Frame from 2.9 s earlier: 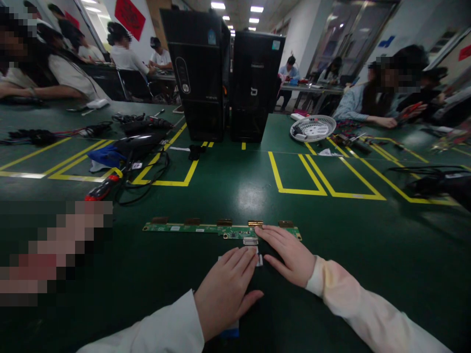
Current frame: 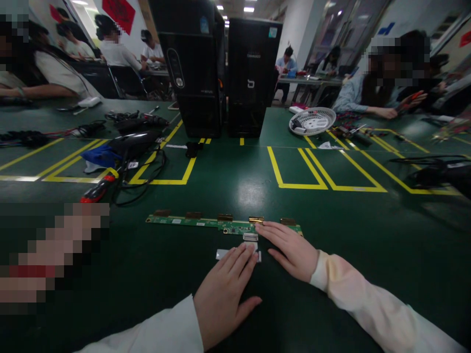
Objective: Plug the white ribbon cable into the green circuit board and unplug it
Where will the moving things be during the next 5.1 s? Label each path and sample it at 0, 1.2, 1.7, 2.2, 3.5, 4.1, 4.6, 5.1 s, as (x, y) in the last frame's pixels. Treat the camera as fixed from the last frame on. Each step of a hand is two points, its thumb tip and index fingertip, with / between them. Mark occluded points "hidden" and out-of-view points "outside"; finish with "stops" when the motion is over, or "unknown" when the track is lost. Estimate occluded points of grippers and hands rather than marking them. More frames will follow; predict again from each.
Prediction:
white ribbon cable: (223, 255) (252, 254) (248, 258) (229, 272) (227, 271) (228, 266) (229, 267) (235, 270)
left hand: (259, 298)/(261, 256) (261, 298)/(257, 248) (254, 298)/(256, 248) (234, 246)/(243, 232) (217, 231)/(225, 229) (212, 229)/(220, 225) (217, 245)/(227, 239) (206, 267)/(217, 257)
right hand: (271, 250)/(256, 230) (275, 248)/(256, 232) (276, 247)/(257, 231) (274, 247)/(256, 232) (260, 268)/(246, 246) (270, 249)/(254, 241) (256, 274)/(243, 245) (269, 278)/(254, 248)

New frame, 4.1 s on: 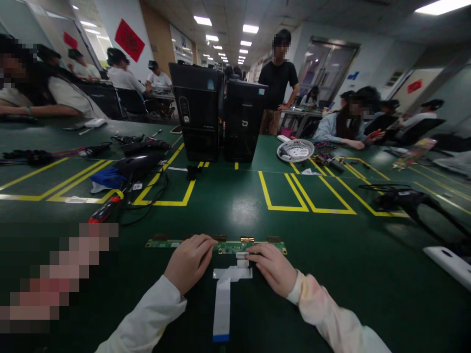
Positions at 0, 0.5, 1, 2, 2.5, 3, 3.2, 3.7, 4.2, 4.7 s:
white ribbon cable: (224, 282) (225, 283) (230, 286) (335, 250) (367, 239) (370, 238) (371, 238) (369, 243) (356, 245) (246, 278)
long green circuit board: (220, 246) (220, 249) (225, 251) (344, 240) (383, 236) (386, 236) (387, 236) (389, 241) stops
left hand: (211, 249)/(217, 245) (215, 263)/(224, 257) (204, 284)/(213, 275) (204, 282)/(214, 269) (204, 282)/(214, 268) (205, 280)/(214, 267) (204, 281)/(214, 266) (205, 280)/(213, 266) (205, 280)/(214, 266) (207, 281)/(216, 268)
right hand: (260, 266)/(246, 260) (248, 290)/(237, 263) (259, 293)/(246, 266) unknown

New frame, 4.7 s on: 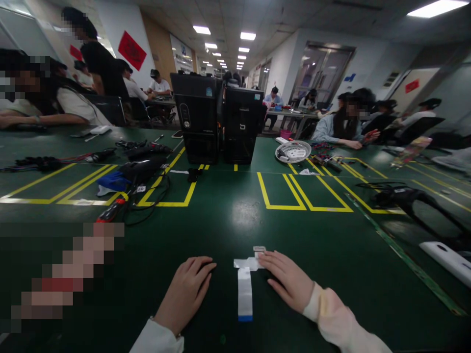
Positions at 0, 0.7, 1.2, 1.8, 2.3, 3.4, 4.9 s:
white ribbon cable: (244, 273) (240, 267) (240, 267) (245, 282) (243, 284) (247, 278) (247, 277)
long green circuit board: (387, 240) (384, 239) (380, 233) (310, 237) (234, 238) (217, 250) (219, 250)
left hand: (207, 276)/(217, 264) (236, 293)/(243, 269) (237, 293)/(244, 270) (239, 305)/(250, 284) (238, 304)/(249, 287) (249, 301)/(253, 275) (247, 294)/(251, 270)
right hand: (271, 280)/(259, 262) (342, 228)/(349, 222) (368, 235)/(379, 236) (317, 257)/(313, 240) (250, 262)/(243, 242) (261, 271)/(250, 254) (261, 273)/(252, 254)

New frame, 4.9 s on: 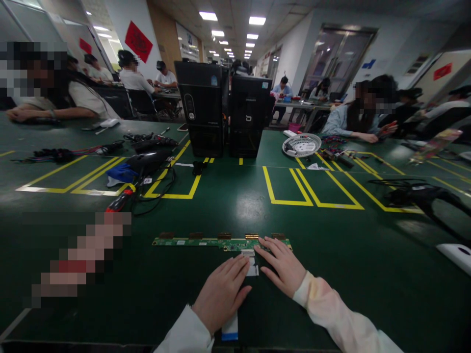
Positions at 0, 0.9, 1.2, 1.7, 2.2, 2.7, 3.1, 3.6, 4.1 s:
left hand: (249, 286)/(254, 264) (254, 301)/(253, 270) (253, 298)/(254, 269) (255, 299)/(253, 269) (261, 307)/(257, 268) (258, 306)/(256, 268) (254, 297)/(257, 267) (249, 291)/(257, 266) unknown
right hand: (264, 267)/(255, 248) (263, 274)/(253, 252) (263, 291)/(251, 259) (262, 289)/(252, 254) (262, 279)/(254, 248) stops

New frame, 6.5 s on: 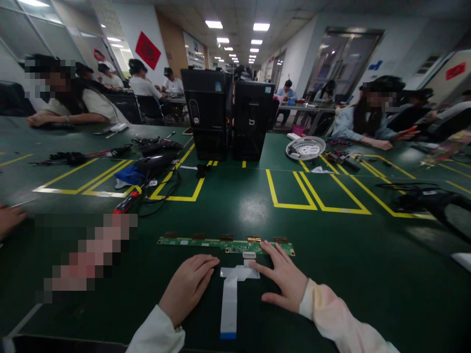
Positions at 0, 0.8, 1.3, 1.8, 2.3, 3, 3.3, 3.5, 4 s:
white ribbon cable: (231, 282) (265, 265) (336, 247) (365, 231) (374, 230) (372, 234) (345, 235) (327, 236) (226, 269)
long green circuit board: (225, 245) (271, 235) (361, 250) (389, 236) (392, 229) stops
left hand: (210, 272)/(219, 261) (210, 270)/(219, 260) (211, 271)/(219, 257) (211, 270)/(220, 258) (211, 270)/(219, 257) (210, 271)/(218, 257) (210, 270)/(219, 256) (210, 270)/(219, 257) (218, 274)/(229, 259)
right hand: (261, 298)/(251, 261) (297, 287)/(291, 259) (358, 279)/(366, 265) (382, 250)/(395, 252) (390, 250)/(394, 245) (392, 248)/(391, 247) unknown

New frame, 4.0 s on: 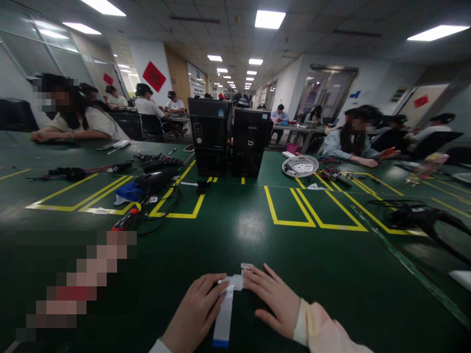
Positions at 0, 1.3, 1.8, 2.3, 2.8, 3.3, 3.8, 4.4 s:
white ribbon cable: (227, 292) (234, 287) (235, 287) (235, 287) (234, 289) (234, 298) (236, 298) (245, 289)
long green circuit board: (391, 248) (396, 254) (374, 265) (368, 262) (290, 248) (233, 257) (232, 257) (228, 260)
left hand: (220, 299)/(231, 281) (223, 304)/(235, 291) (223, 304)/(235, 290) (223, 305)/(236, 291) (223, 305)/(236, 293) (220, 313)/(237, 304) (222, 311)/(240, 298) (247, 321)/(253, 293)
right hand: (256, 315)/(244, 283) (394, 265)/(408, 266) (393, 291)/(390, 273) (397, 290)/(397, 279) (318, 264)/(314, 249) (261, 275)/(261, 255) (272, 272)/(264, 258) (263, 286)/(257, 264)

